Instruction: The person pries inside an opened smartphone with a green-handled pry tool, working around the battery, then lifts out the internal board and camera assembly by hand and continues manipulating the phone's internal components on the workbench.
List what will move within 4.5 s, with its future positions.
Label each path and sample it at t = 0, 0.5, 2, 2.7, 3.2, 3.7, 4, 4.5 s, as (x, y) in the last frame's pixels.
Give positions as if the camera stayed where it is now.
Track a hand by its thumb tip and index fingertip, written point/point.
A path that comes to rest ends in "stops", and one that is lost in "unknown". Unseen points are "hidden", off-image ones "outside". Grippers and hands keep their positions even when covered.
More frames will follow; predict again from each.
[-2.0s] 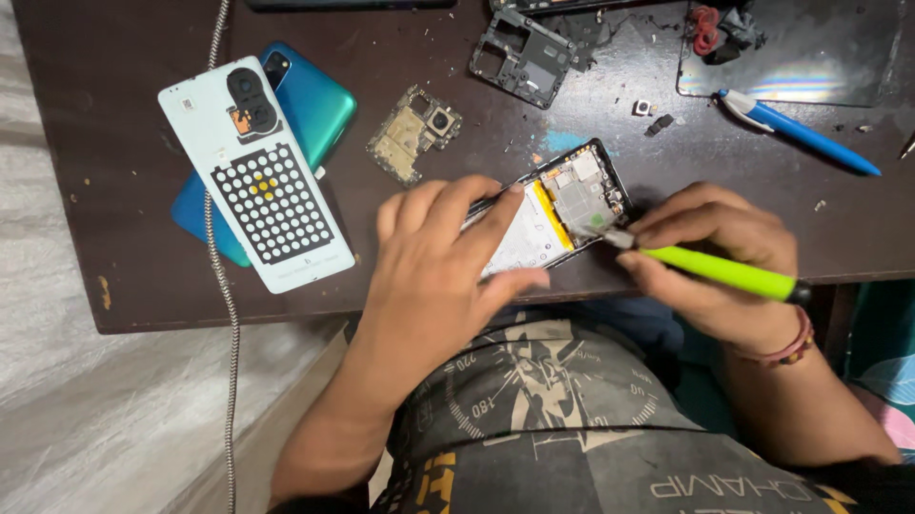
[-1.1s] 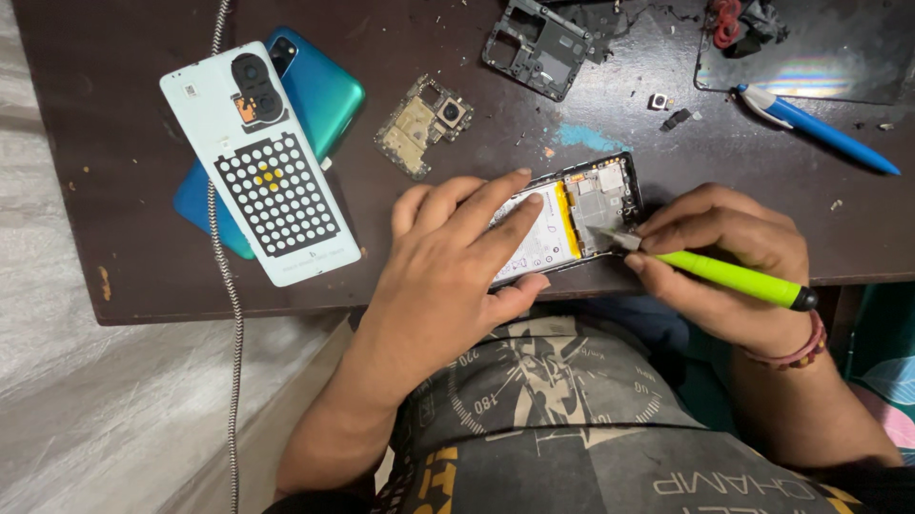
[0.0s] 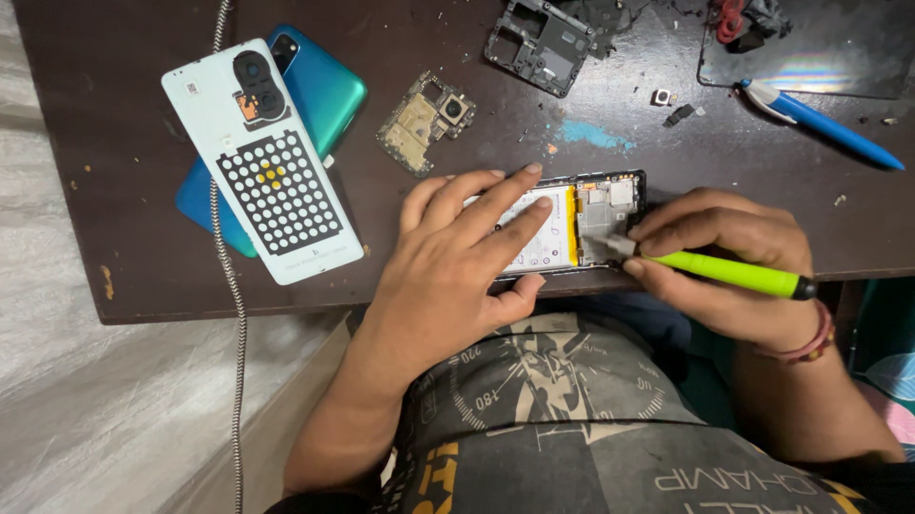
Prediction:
green-handled pry tool: (706, 267) (716, 264) (711, 272) (702, 275) (711, 269) (669, 282) (653, 284) (821, 278)
right hand: (640, 268)/(654, 251) (643, 280)/(660, 262) (639, 272)/(657, 255) (639, 276)/(649, 259) (646, 266)/(665, 246) (612, 271)/(613, 231) (590, 303)/(585, 240) (775, 249)/(789, 244)

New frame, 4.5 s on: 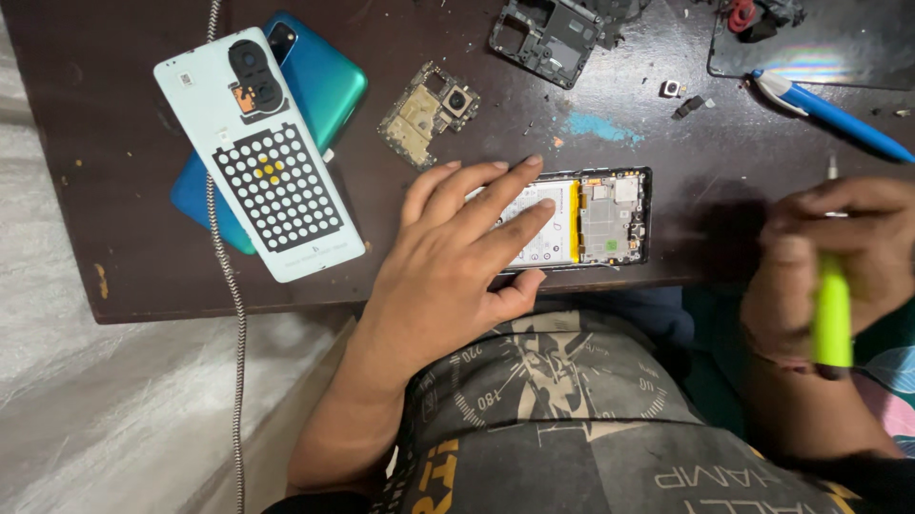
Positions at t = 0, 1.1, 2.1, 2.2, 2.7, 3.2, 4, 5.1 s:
opened smartphone with exposed battery: (548, 224) (548, 209) (540, 207) (540, 207) (553, 204) (555, 207) (554, 205) (581, 242)
green-handled pry tool: (832, 274) (847, 254) (761, 309) (797, 291) (779, 267) (730, 301) (729, 307) (705, 288)
left hand: (536, 277)/(545, 208) (563, 274)/(553, 237) (652, 317)/(638, 278) (647, 308)/(622, 279) (613, 266)/(598, 170) (614, 264)/(607, 182) (612, 262)/(605, 190) (615, 285)/(589, 201)
right hand: (785, 245)/(799, 239) (797, 224)/(836, 215) (704, 322)/(720, 290) (760, 297)/(776, 265) (720, 238)/(763, 231) (675, 262)/(716, 265) (667, 266)/(703, 269) (649, 245)/(684, 247)

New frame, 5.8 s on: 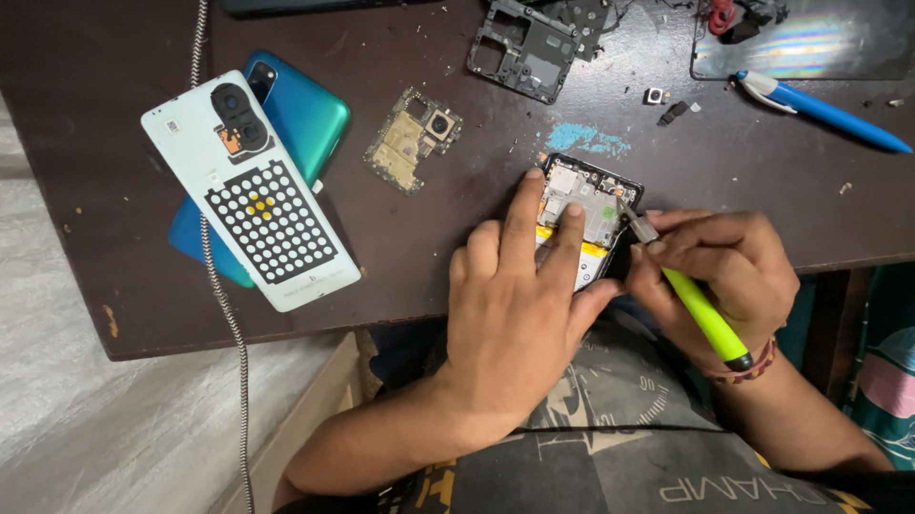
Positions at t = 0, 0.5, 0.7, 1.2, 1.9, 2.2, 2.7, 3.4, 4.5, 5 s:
green-handled pry tool: (688, 291) (677, 294) (673, 291) (669, 291) (657, 281) (681, 284) (686, 277) (684, 291) (666, 292) (661, 287)
right hand: (630, 251)/(668, 255) (627, 251)/(659, 259) (620, 255)/(648, 263) (623, 251)/(650, 262) (619, 254)/(633, 263) (629, 251)/(661, 257) (633, 245)/(668, 252) (633, 252)/(666, 261) (624, 252)/(651, 265) (620, 254)/(639, 269)

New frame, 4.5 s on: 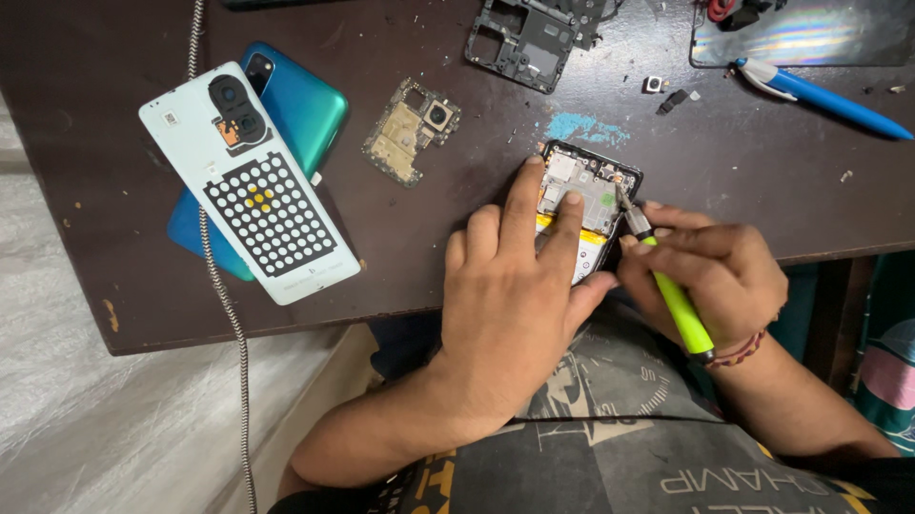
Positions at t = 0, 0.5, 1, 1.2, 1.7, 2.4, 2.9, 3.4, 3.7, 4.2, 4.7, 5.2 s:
opened smartphone with exposed battery: (576, 238) (576, 239) (575, 237) (575, 238) (574, 236) (547, 227) (531, 233) (527, 230) (516, 230) (533, 220) stops
green-handled pry tool: (666, 281) (661, 277) (665, 277) (669, 278) (659, 272) (717, 284) (775, 271) (757, 267) (740, 260) (708, 284) (712, 282) (709, 261)
left hand: (604, 288)/(578, 198) (605, 290)/(577, 197) (607, 290)/(575, 197) (605, 291)/(573, 198) (603, 287)/(572, 195) (581, 279)/(574, 185) (537, 285)/(593, 206) (536, 289)/(526, 181) (528, 291)/(490, 190) (542, 281)/(508, 187) (543, 280)/(517, 209) (555, 281)/(535, 209)
right hand: (623, 242)/(651, 254) (620, 245)/(639, 259) (621, 241)/(649, 253) (624, 239)/(656, 252) (620, 242)/(640, 258) (662, 240)/(702, 243) (727, 234)/(761, 223) (699, 246)/(733, 238) (686, 245)/(714, 238) (651, 272)/(674, 266) (654, 268)/(677, 265) (657, 245)/(689, 238)

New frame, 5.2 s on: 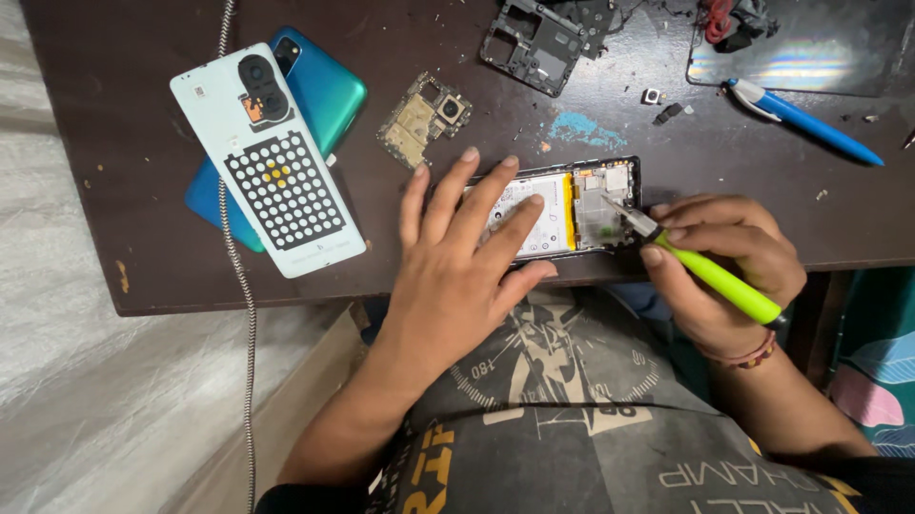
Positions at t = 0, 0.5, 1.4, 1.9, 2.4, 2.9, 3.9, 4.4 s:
green-handled pry tool: (696, 263) (684, 265) (669, 259) (675, 273) (680, 266) (744, 247) (708, 257) (751, 234)
left hand: (552, 273)/(538, 204) (560, 275)/(552, 208) (561, 277)/(553, 208) (561, 273)/(552, 207) (560, 270)/(551, 207) (549, 273)/(538, 204) (498, 273)/(462, 186) (501, 273)/(467, 189)
right hand: (649, 246)/(680, 241) (636, 239)/(663, 238) (623, 238)/(649, 230) (622, 249)/(649, 245) (626, 253)/(646, 242) (696, 234)/(718, 225) (665, 260)/(674, 242) (769, 238)/(728, 251)

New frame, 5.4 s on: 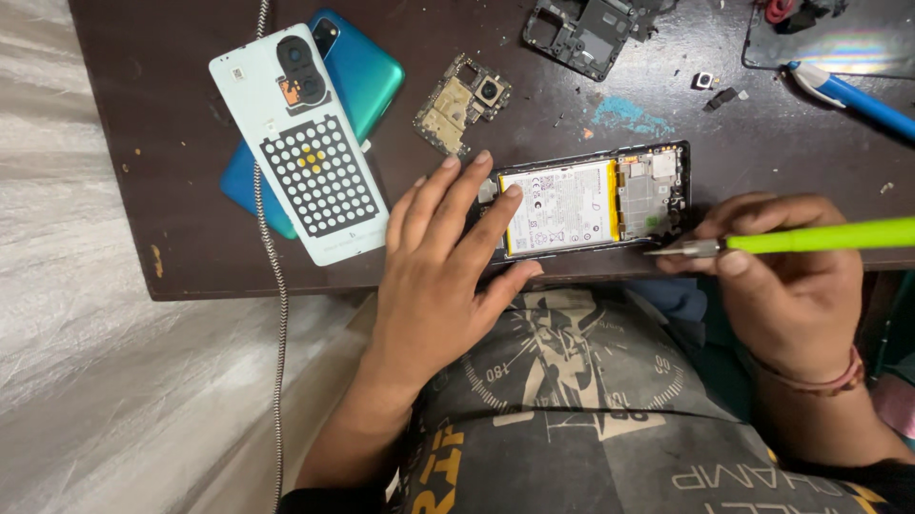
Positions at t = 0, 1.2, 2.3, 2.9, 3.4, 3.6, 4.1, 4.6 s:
green-handled pry tool: (786, 240) (766, 260) (661, 298) (787, 209) (799, 243) (792, 248) (689, 274) (644, 259)
left hand: (536, 267)/(516, 186) (540, 268)/(512, 183) (546, 282)/(502, 175) (541, 279)/(508, 183) (538, 281)/(511, 188) (540, 281)/(509, 188) (542, 278)/(521, 208) (543, 278)/(521, 209)
right hand: (730, 258)/(750, 232) (690, 261)/(735, 241) (597, 297)/(632, 273) (734, 209)/(779, 198) (733, 229)/(788, 223) (730, 234)/(779, 221) (631, 247)/(664, 242) (597, 232)/(622, 232)

